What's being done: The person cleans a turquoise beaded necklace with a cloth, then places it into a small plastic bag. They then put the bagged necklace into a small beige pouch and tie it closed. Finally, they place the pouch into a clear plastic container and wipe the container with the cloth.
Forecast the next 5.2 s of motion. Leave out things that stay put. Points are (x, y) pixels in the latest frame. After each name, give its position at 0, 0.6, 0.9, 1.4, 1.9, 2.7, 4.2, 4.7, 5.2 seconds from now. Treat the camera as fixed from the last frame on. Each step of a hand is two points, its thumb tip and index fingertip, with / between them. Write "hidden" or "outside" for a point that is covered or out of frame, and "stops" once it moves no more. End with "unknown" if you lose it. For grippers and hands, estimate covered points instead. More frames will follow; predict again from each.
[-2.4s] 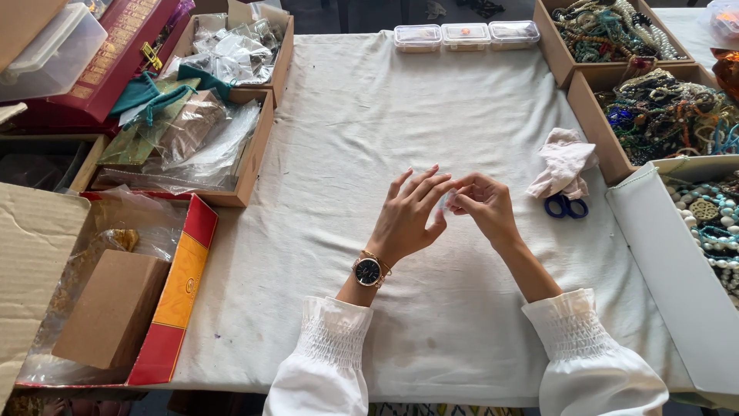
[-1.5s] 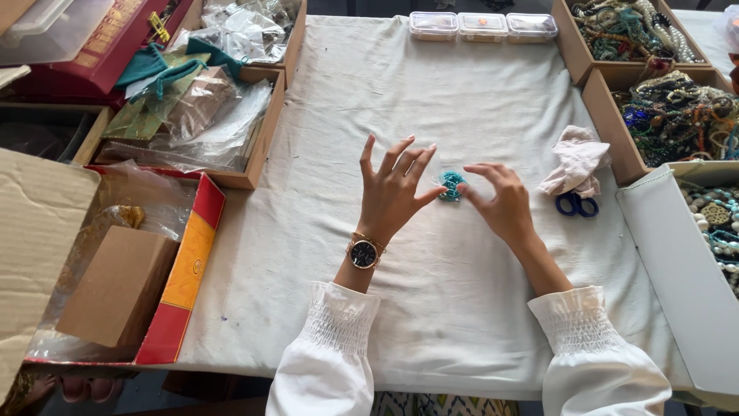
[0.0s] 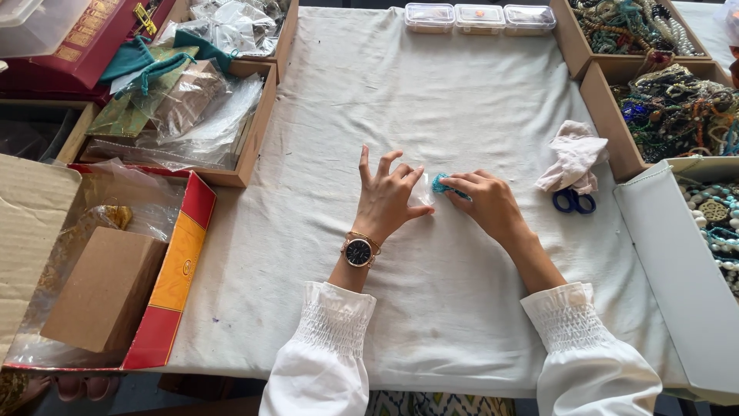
turquoise beaded necklace: (442, 185) (442, 188) (440, 195) (434, 193) (429, 196) (439, 192) (456, 162) stops
small clear plastic bag: (421, 191) (423, 189) (428, 195) (426, 194) (426, 195) (437, 193) (456, 168) stops
left hand: (434, 215)/(421, 174) (439, 213)/(423, 171) (439, 219)/(431, 174) (439, 221)/(429, 178) (440, 221)/(431, 177) (430, 182)/(431, 177) (434, 163)/(438, 159) stops
right hand: (448, 194)/(441, 181) (446, 196)/(438, 181) (444, 205)/(439, 186) (451, 202)/(443, 188) (447, 204)/(437, 192) (450, 193)/(445, 182) (461, 181)/(467, 156) (465, 175)/(475, 155) (473, 171)/(499, 147)

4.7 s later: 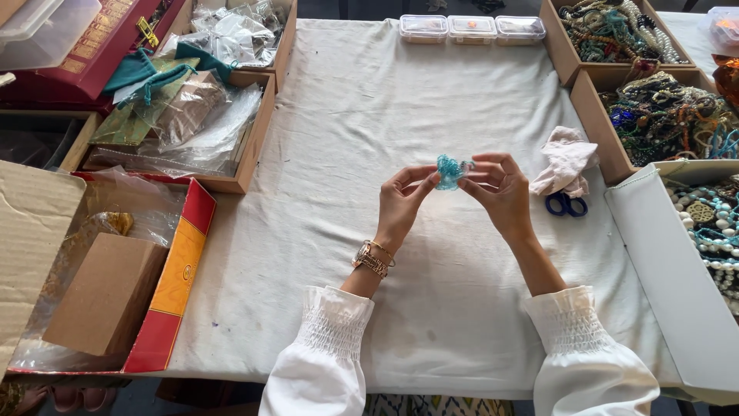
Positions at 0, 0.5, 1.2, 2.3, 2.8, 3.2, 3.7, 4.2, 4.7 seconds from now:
turquoise beaded necklace: (448, 172) (449, 170) (448, 179) (446, 185) (435, 198) (450, 190) (449, 193) (427, 206) (418, 194)
small clear plastic bag: (450, 176) (449, 173) (451, 177) (448, 182) (438, 193) (451, 185) (451, 189) (430, 200) (424, 197)
left hand: (437, 176)/(438, 167) (432, 174)/(435, 163) (438, 177)/(441, 167) (436, 177)/(439, 170) (436, 176)/(440, 171) (442, 184)/(440, 163) (443, 188)/(446, 181) (419, 186)/(405, 159) (418, 191)/(398, 145)
right hand: (460, 181)/(470, 161) (468, 176)/(492, 153) (469, 180)/(490, 151) (475, 183)/(479, 167) (457, 192)/(457, 180) (481, 178)/(479, 170) (477, 177)/(475, 166) (445, 200)/(443, 165) (440, 219)/(447, 166)

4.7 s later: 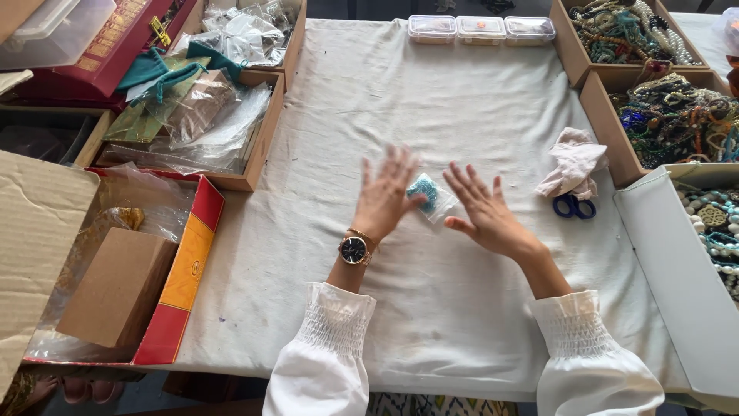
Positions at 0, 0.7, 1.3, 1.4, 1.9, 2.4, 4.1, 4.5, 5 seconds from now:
turquoise beaded necklace: (424, 194) (415, 192) (408, 191) (405, 188) (391, 173) (439, 196) (363, 162) stops
small clear plastic bag: (430, 198) (410, 180) (413, 186) (409, 176) (403, 176) (440, 193) (357, 162) stops
left hand: (424, 191)/(404, 145) (424, 191)/(396, 144) (434, 194)/(426, 164) (417, 203)/(418, 185) (429, 211)/(410, 196) (429, 177)/(424, 177) unknown
right hand: (446, 220)/(454, 167) (456, 205)/(468, 161) (458, 203)/(469, 161) (456, 204)/(467, 162) (448, 208)/(461, 164) (456, 188)/(461, 160) (477, 161)/(470, 158) (471, 168)/(464, 165) (476, 168)/(468, 164)

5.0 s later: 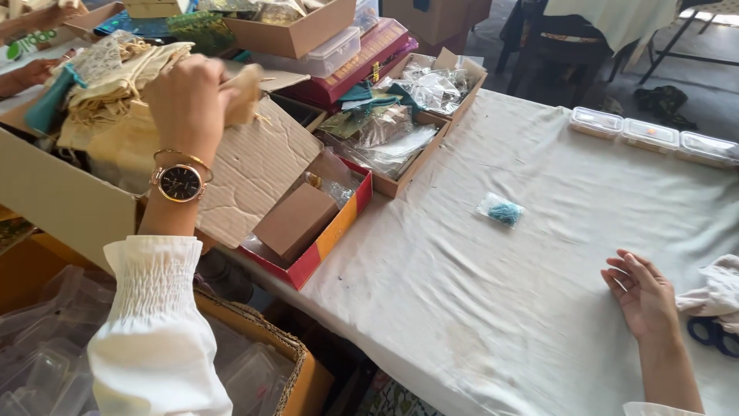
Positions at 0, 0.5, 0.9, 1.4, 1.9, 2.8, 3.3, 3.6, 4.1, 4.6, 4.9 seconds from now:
turquoise beaded necklace: (505, 213) (505, 213) (505, 213) (505, 213) (505, 213) (505, 213) (505, 213) (505, 213) (505, 213) (528, 243) (546, 264)
small clear plastic bag: (501, 210) (501, 210) (501, 210) (501, 210) (501, 210) (501, 210) (501, 210) (501, 210) (501, 210) (526, 241) (545, 263)
beige drawstring pouch: (241, 95) (544, 192) (587, 257) (592, 247) (602, 252) (597, 253) (592, 271) (572, 239) (461, 167) (523, 196) (543, 220)
left hand: (239, 90)/(220, 82) (548, 170)/(539, 167) (576, 248)/(571, 240) (571, 251)/(567, 246) (587, 288)/(594, 269) (587, 271)/(586, 240) (591, 309)/(611, 242) (578, 269)/(578, 208) (486, 170)/(446, 150) (536, 216)/(514, 169) (549, 243)/(542, 190)
right hand: (630, 259)/(621, 252) (631, 254)/(606, 251) (633, 256)/(615, 249) (614, 260)/(609, 249) (614, 260)/(608, 246) (624, 267)/(625, 250) (619, 262)/(617, 240) (649, 254)/(620, 238) (544, 261)/(557, 240) (508, 235)/(520, 222) (533, 270)/(549, 249)

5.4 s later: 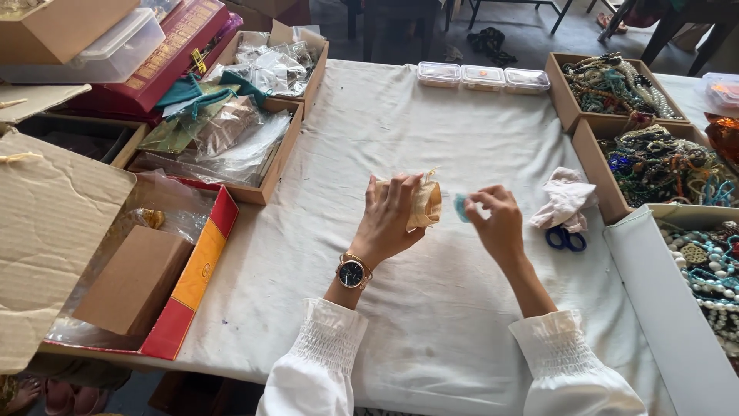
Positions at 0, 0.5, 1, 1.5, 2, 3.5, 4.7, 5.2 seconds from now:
turquoise beaded necklace: (462, 207) (462, 188) (455, 202) (450, 199) (444, 209) hidden hidden hidden
small clear plastic bag: (466, 207) (466, 189) (460, 202) (457, 200) (452, 205) hidden hidden hidden
beige drawstring pouch: (420, 202) (422, 207) (423, 209) (425, 207) (424, 207) (421, 199) (447, 200) (437, 200)
left hand: (424, 227)/(419, 173) (436, 233)/(421, 174) (438, 236)/(416, 175) (435, 240)/(421, 180) (438, 237)/(421, 178) (439, 228)/(416, 175) (428, 190)/(423, 182) (419, 185)/(417, 181)
right hand: (465, 204)/(468, 200) (487, 190)/(479, 185) (479, 196)/(471, 194) (456, 207)/(460, 198) (438, 220)/(443, 192) (433, 217)/(444, 195) (475, 191)/(492, 170) (461, 205)/(461, 198)

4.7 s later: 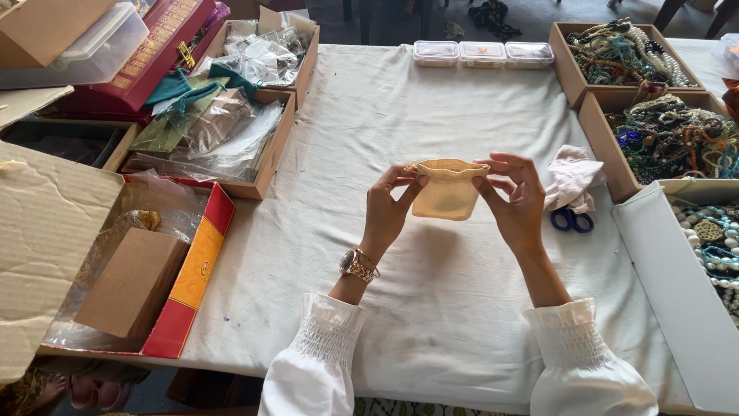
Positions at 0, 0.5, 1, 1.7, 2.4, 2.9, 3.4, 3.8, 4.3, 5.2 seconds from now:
beige drawstring pouch: (446, 190) (436, 190) (449, 189) (446, 190) (447, 203) (444, 201) (440, 194) (444, 187) (449, 197) (408, 190)
left hand: (426, 180)/(421, 172) (417, 175)/(415, 171) (426, 192)/(424, 186) (423, 187)/(422, 180) (420, 193)/(430, 187) (432, 194)/(417, 178) (429, 197)/(425, 189) (434, 211)/(447, 199) (437, 192)/(428, 168) (403, 184)/(393, 175)
right hand: (474, 180)/(492, 157) (461, 194)/(462, 186) (473, 186)/(475, 173) (471, 197)/(471, 187) (479, 190)/(476, 186) (477, 194)/(477, 197) (486, 191)/(480, 181) (476, 179)/(447, 186) (470, 186)/(456, 181) (460, 194)/(457, 182)

